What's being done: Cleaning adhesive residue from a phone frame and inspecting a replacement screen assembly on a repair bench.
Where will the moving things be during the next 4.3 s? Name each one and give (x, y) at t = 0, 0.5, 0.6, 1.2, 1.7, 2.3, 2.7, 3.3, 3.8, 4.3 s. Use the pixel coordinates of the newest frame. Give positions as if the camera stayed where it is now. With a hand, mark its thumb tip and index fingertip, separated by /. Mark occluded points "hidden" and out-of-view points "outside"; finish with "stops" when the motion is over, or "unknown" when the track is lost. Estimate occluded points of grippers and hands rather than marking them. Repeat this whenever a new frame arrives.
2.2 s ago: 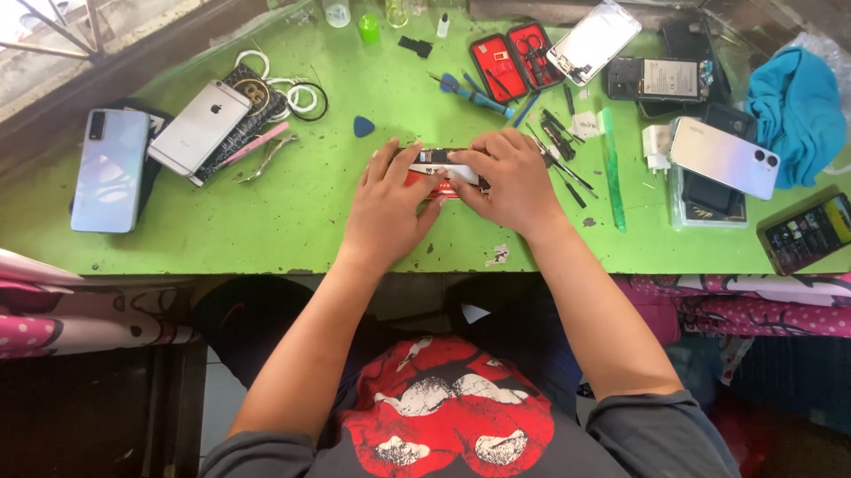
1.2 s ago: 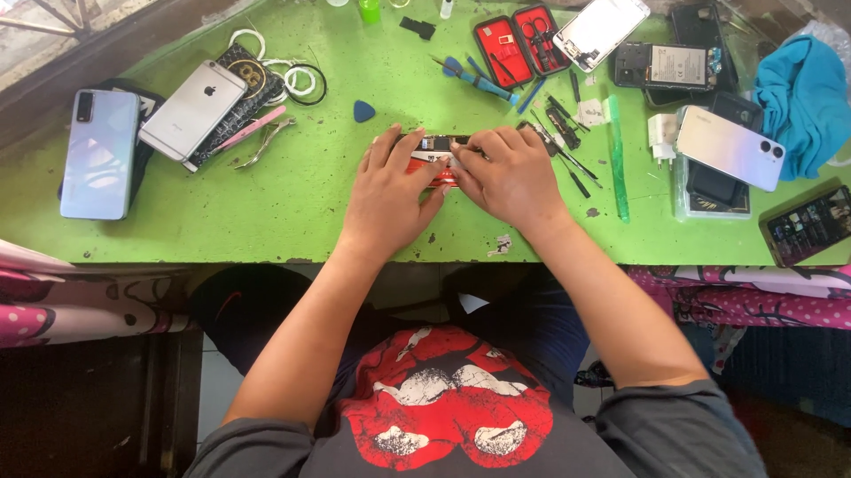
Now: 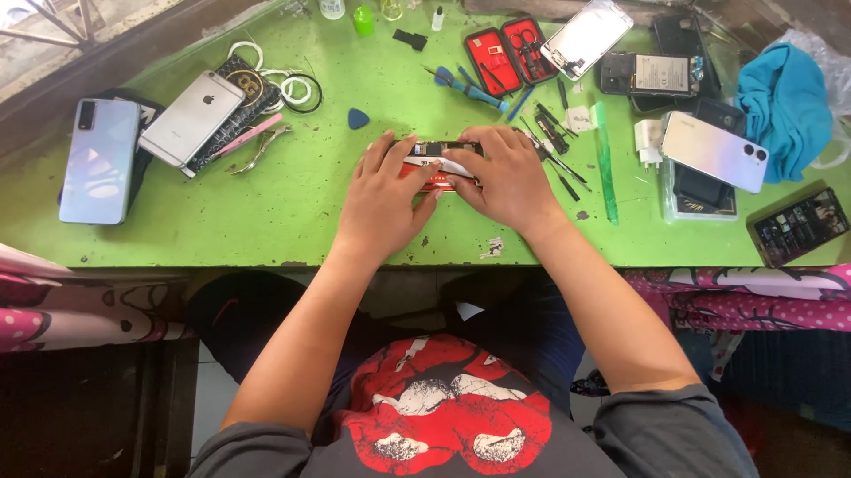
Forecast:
open phone body with red battery: (437, 166) (437, 166) (437, 166) (437, 166) (437, 166) (437, 166) (437, 166) (438, 165) (438, 166) (448, 152)
left hand: (436, 191)/(435, 167) (436, 189)/(424, 164) (436, 190)/(423, 163) (437, 189)/(423, 163) (436, 189)/(424, 167) (444, 195)/(433, 160) (445, 192)/(435, 156) (428, 188)/(409, 147) (404, 185)/(388, 141) (412, 177)/(400, 130)
right hand: (449, 175)/(450, 155) (452, 171)/(449, 156) (453, 168)/(450, 156) (454, 169)/(456, 162) (451, 168)/(452, 154) (451, 170)/(455, 155) (452, 172)/(454, 157) (482, 156)/(477, 146) (457, 198)/(463, 141) (456, 193)/(483, 115)

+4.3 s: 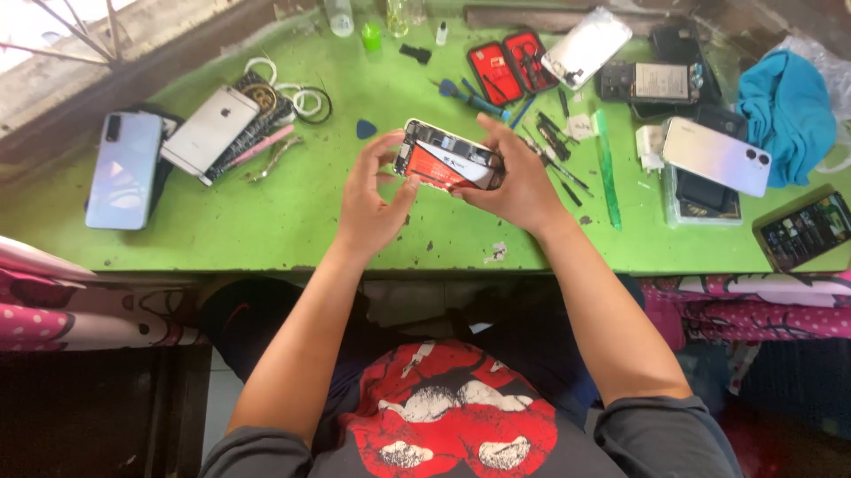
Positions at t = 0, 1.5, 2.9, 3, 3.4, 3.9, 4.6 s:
open phone body with red battery: (449, 158) (451, 187) (445, 162) (451, 158) (441, 164) (435, 165) (436, 93)
left hand: (414, 181)/(401, 137) (445, 183)/(443, 153) (423, 166)/(407, 133) (409, 161)/(386, 127) (415, 157)/(406, 146) (375, 146)/(394, 162) (404, 147)/(402, 153)
right hand: (457, 198)/(482, 122) (488, 160)/(475, 160) (434, 203)/(471, 140) (438, 200)/(477, 139) (431, 205)/(460, 144) (428, 198)/(446, 151) (559, 11)/(616, 30)

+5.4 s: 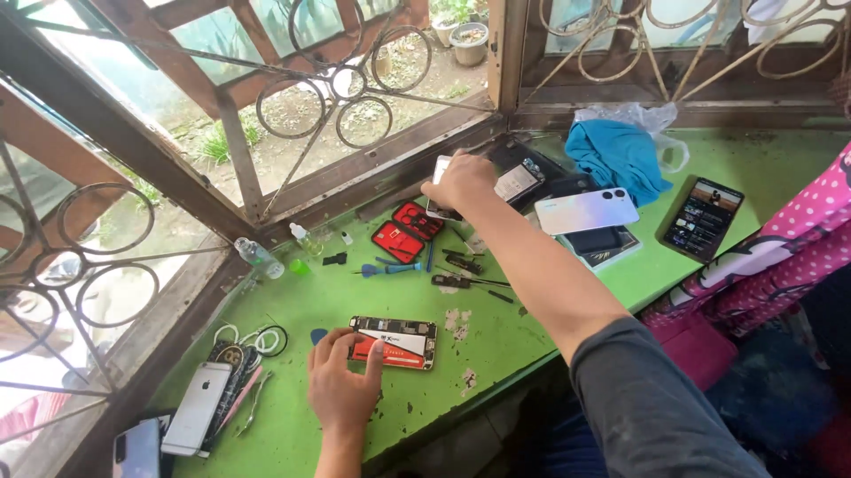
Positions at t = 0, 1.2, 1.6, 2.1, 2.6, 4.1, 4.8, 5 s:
white phone screen assembly: (448, 186) (389, 318) (377, 337) (362, 340) (359, 349) (356, 364) (346, 377) (345, 374)
small black screwdriver: (496, 293) (496, 293) (496, 293) hidden hidden (498, 295) (446, 307) (447, 307)
left hand: (380, 340)/(365, 341) (387, 330)/(379, 284) (399, 346)/(378, 300) (372, 350)/(355, 313) (377, 357)/(349, 328) (372, 365)/(336, 346) (365, 371)/(318, 347) (354, 367)/(312, 346)
right hand: (420, 184)/(463, 155) (412, 331)/(400, 287) (405, 356)/(400, 335) (418, 356)/(421, 343) (408, 355)/(404, 348) (489, 294)/(492, 294) (418, 270)/(420, 267) (443, 305)/(447, 298)

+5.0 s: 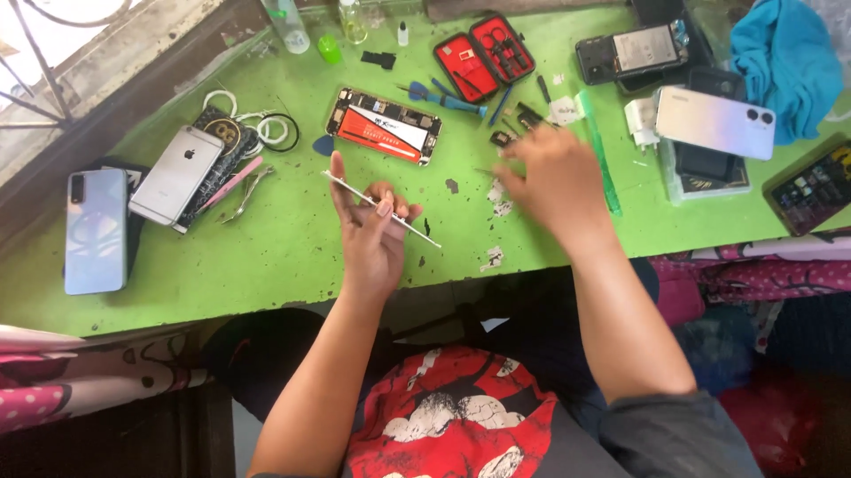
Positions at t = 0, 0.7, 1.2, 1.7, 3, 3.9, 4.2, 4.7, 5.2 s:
small black screwdriver: (503, 173) (471, 207) (454, 210) (449, 209) (450, 193) (449, 191) (444, 186) stops
left hand: (385, 202)/(335, 156) (392, 203)/(334, 162) (397, 205)/(355, 181) (394, 206)/(356, 188) (391, 192)/(355, 168) (389, 191)/(354, 166) (391, 191)/(358, 169) (394, 193)/(355, 164) (387, 189)/(359, 176)
right hand: (502, 170)/(509, 163) (469, 213)/(469, 199) (456, 220)/(477, 190) (448, 219)/(469, 188) (453, 196)/(471, 184) (453, 192)/(468, 171) (453, 194)/(465, 170) (448, 195)/(465, 169) (445, 193)/(467, 162)

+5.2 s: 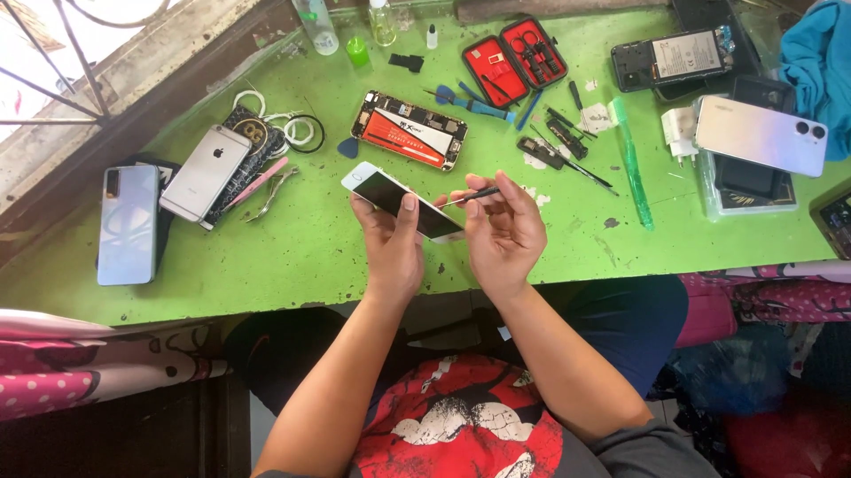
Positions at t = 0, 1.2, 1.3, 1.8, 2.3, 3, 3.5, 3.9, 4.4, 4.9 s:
white phone screen assembly: (403, 203) (401, 204) (398, 204) (343, 193) (341, 210) (345, 211) (374, 194) (382, 193) (394, 190) (394, 191)
small black screwdriver: (472, 195) (495, 171) (497, 170) (487, 189) (490, 187) (532, 125) (539, 82) (526, 82) (518, 89) (527, 76)
left hand: (409, 198)/(381, 184) (403, 196)/(373, 181) (399, 195)/(364, 180) (335, 179)/(297, 166) (342, 199)/(300, 171) (355, 202)/(303, 173) (371, 177)/(340, 148) (380, 175)/(349, 142) (398, 178)/(357, 140) (399, 179)/(356, 141)
right hand: (469, 205)/(493, 175) (501, 177)/(527, 144) (503, 175)/(526, 143) (489, 190)/(493, 176) (493, 181)/(502, 186) (531, 128)/(533, 122) (548, 81)/(532, 83) (516, 75)/(517, 81) (519, 81)/(521, 88) (518, 74)/(516, 79)

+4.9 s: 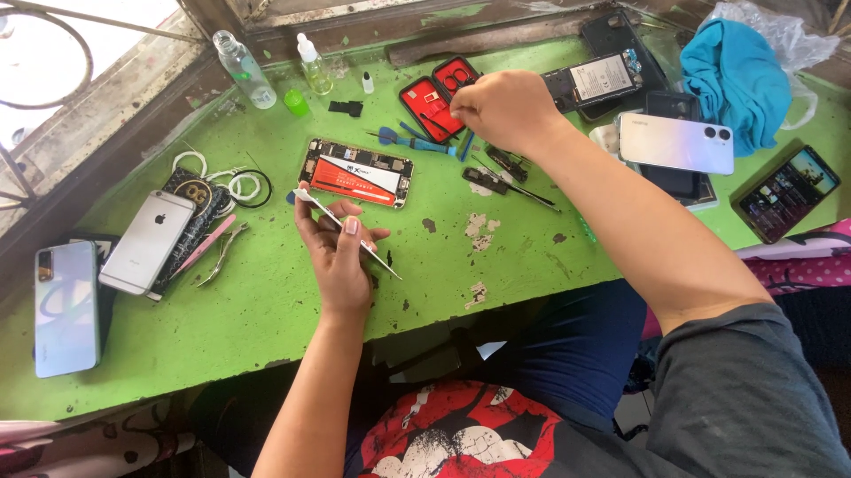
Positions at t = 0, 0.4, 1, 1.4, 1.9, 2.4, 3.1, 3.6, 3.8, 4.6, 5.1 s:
white phone screen assembly: (347, 232) (341, 234) (332, 244) (335, 238) (343, 217) (369, 215) (382, 224) (398, 244) (406, 262) (401, 256) (402, 254)
small black screwdriver: (463, 108) (470, 128) (451, 232) (455, 236) (454, 199) (461, 212) (460, 218) (456, 177) (438, 176) (435, 185) (433, 185)
left hand: (350, 221)/(303, 188) (330, 219)/(306, 186) (291, 245)/(315, 187) (295, 239)/(345, 198) (371, 220)/(348, 199) (382, 229)/(361, 205) (389, 235)/(375, 196) (393, 236)/(384, 214) (398, 247)/(396, 216) (387, 220)/(398, 226) (386, 220)/(395, 221)
right hand: (453, 106)/(453, 111) (486, 132)/(474, 145) (451, 236)/(444, 220) (454, 237)/(472, 218) (451, 207)/(480, 173) (455, 219)/(494, 186) (456, 226)/(491, 196) (447, 185)/(488, 153) (435, 184)/(473, 147) (431, 193)/(469, 168) (425, 194)/(463, 169)

